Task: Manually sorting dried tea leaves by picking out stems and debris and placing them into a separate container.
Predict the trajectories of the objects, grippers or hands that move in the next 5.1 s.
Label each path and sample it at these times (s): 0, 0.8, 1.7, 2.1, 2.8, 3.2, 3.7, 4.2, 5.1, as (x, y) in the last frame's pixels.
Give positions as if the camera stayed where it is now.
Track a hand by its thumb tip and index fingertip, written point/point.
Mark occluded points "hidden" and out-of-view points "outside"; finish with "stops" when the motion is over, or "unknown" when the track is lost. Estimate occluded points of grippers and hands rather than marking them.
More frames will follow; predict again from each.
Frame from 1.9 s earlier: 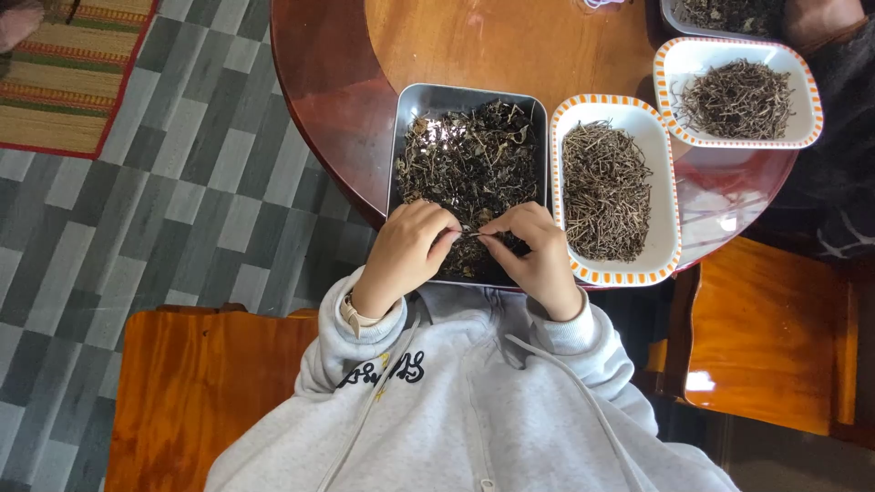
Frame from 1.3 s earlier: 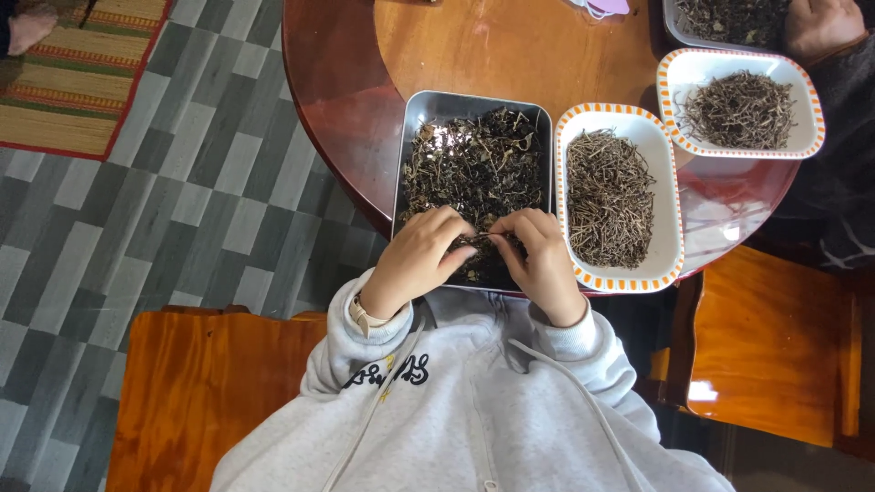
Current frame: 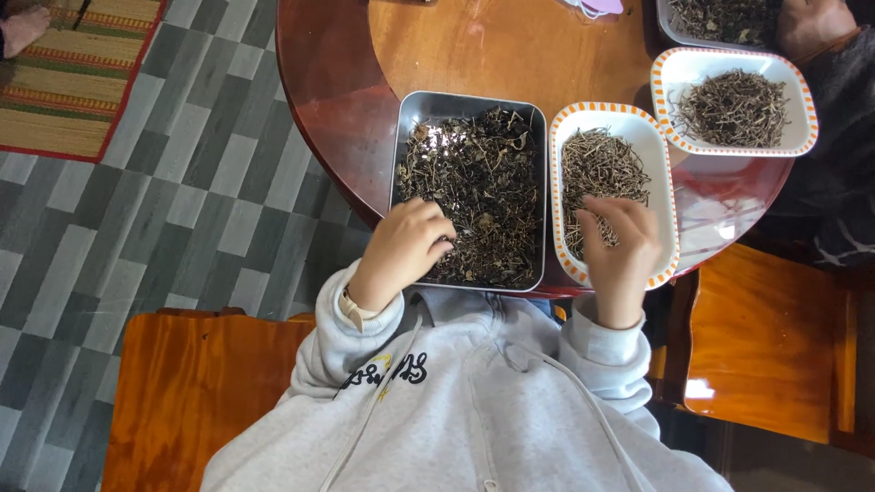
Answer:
left hand: (448, 243)/(445, 243) (448, 230)/(453, 222) (443, 236)/(450, 229) (455, 243)/(454, 234) (454, 227)/(453, 231) (454, 229)/(453, 233) (453, 230)/(450, 236) (454, 231)/(456, 237) (460, 236)/(459, 241)
right hand: (583, 210)/(587, 200) (462, 240)/(462, 235) (466, 253)/(469, 248) (465, 235)/(467, 232) (479, 222)/(478, 215) (480, 224)/(478, 215) (483, 221)/(481, 217) (475, 229)/(475, 224) (474, 233)/(474, 230)

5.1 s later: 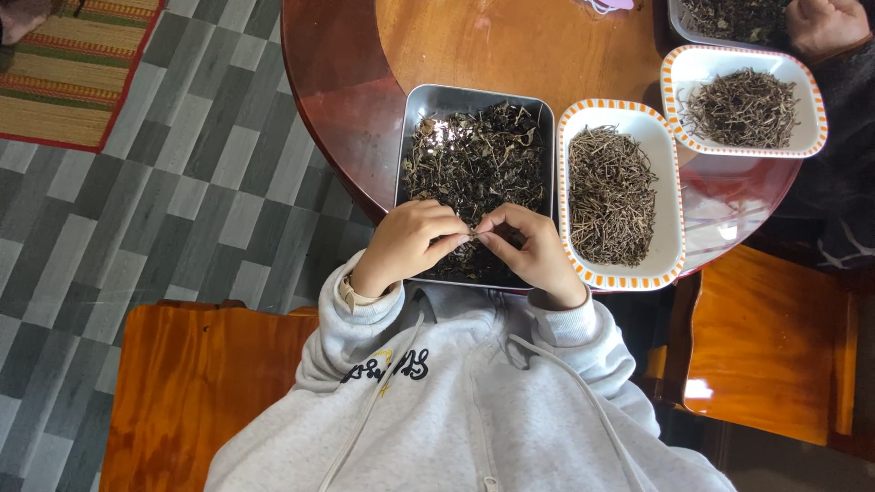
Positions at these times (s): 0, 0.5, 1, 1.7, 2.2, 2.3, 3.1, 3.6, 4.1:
left hand: (464, 234)/(463, 239) (456, 231)/(464, 234) (453, 213)/(472, 196) (463, 222)/(467, 171) (461, 218)/(467, 174) (460, 218)/(467, 174) (478, 221)/(491, 201) (475, 225)/(480, 221) (467, 218)/(470, 217)
right hand: (479, 231)/(479, 228) (648, 210)/(648, 204) (472, 252)/(466, 243) (473, 248)/(461, 228) (476, 236)/(474, 230) (466, 258)/(464, 237) (485, 219)/(489, 213) (476, 228)/(480, 223) (487, 214)/(487, 207)

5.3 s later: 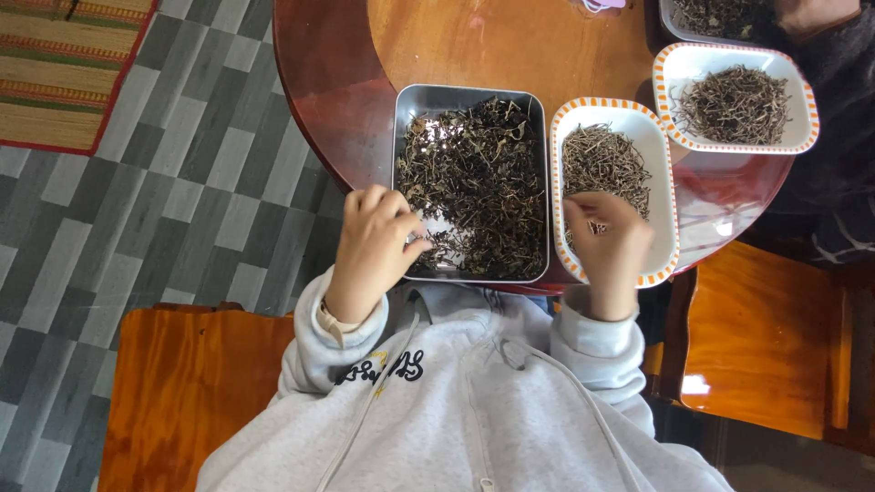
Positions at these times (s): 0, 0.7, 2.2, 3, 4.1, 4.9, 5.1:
left hand: (428, 244)/(414, 237) (425, 240)/(425, 239) (465, 228)/(465, 225) (465, 236)/(463, 233) stops
right hand: (561, 203)/(569, 201) (469, 254)/(467, 246) (489, 218)/(481, 212) (475, 234)/(476, 226) (479, 223)/(478, 220) (608, 215)/(617, 199) (575, 213)/(580, 196)

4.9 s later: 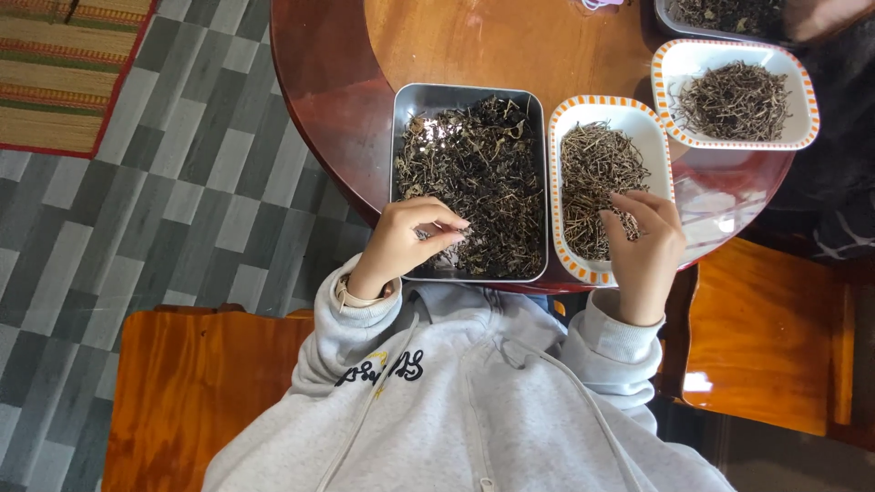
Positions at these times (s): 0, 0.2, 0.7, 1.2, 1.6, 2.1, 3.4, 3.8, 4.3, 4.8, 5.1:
thin dried tea stem: hidden hidden hidden hidden hidden hidden (465, 218) (466, 222) (467, 236) (479, 229) (601, 199)
left hand: (462, 235)/(463, 225) (461, 235)/(465, 226) (459, 244)/(462, 227) (461, 228)/(464, 222) (453, 213)/(453, 212) (454, 218)/(452, 218) (453, 218)/(453, 215) (454, 221)/(456, 218) (460, 232)/(460, 229) (465, 234)/(465, 226) (461, 227)/(462, 222)
right hand: (607, 212)/(616, 197) (574, 210)/(579, 193) (471, 236)/(472, 232) (473, 231)/(475, 228) (464, 234)/(466, 227) (447, 253)/(455, 249) (476, 232)/(477, 211) (474, 233)/(478, 220) (470, 241)/(472, 214) (483, 232)/(485, 223) (607, 192)/(615, 189)

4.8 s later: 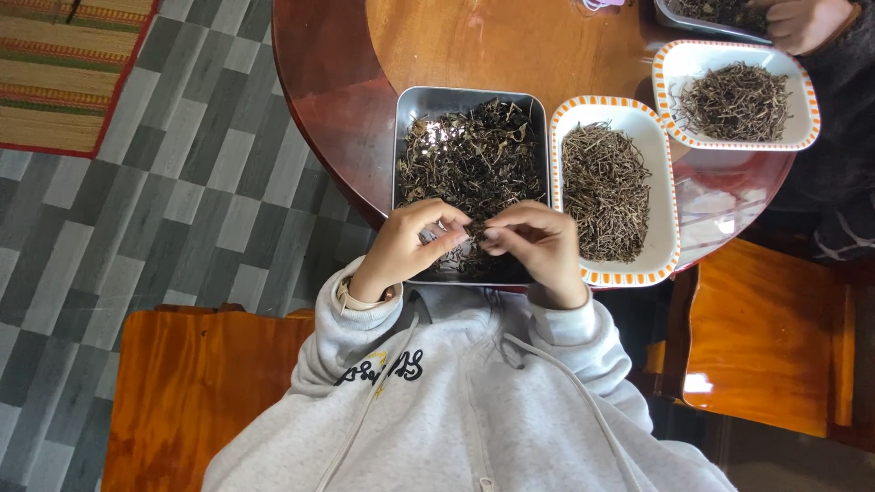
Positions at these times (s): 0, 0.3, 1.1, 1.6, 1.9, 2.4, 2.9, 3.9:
thin dried tea stem: (480, 230) (602, 200) hidden hidden hidden hidden hidden hidden
left hand: (466, 235)/(466, 227) (463, 228)/(463, 223) (464, 227)/(465, 224) (444, 204)/(455, 183) (446, 205)/(459, 195) (453, 247)/(461, 233) (439, 225)/(455, 229) (443, 221)/(452, 230)
right hand: (484, 233)/(486, 224) (609, 193)/(616, 190) (482, 240)/(477, 195) (486, 221)/(477, 204) (467, 239)/(464, 226) (498, 217)/(488, 200) (470, 246)/(466, 232) (471, 221)/(467, 218)

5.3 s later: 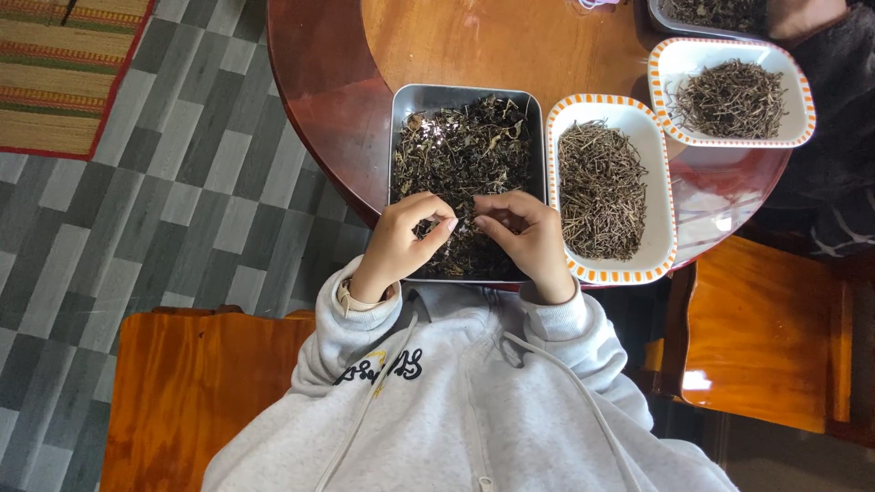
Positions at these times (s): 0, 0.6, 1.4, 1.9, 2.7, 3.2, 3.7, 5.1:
thin dried tea stem: hidden hidden (464, 231) (465, 234) (464, 234) (622, 205) hidden hidden
left hand: (452, 218)/(450, 228) (453, 221)/(453, 228) (455, 228)/(457, 232) (458, 234)/(458, 237) (459, 235)/(455, 239) (462, 233)/(458, 237) (465, 234)/(461, 237) (460, 243)/(460, 246)
right hand: (478, 217)/(478, 199) (481, 238)/(483, 233) (467, 241)/(469, 229) (465, 242)/(463, 226) (469, 233)/(463, 226) (626, 211)/(632, 207) (501, 272)/(498, 226) (464, 274)/(462, 263)

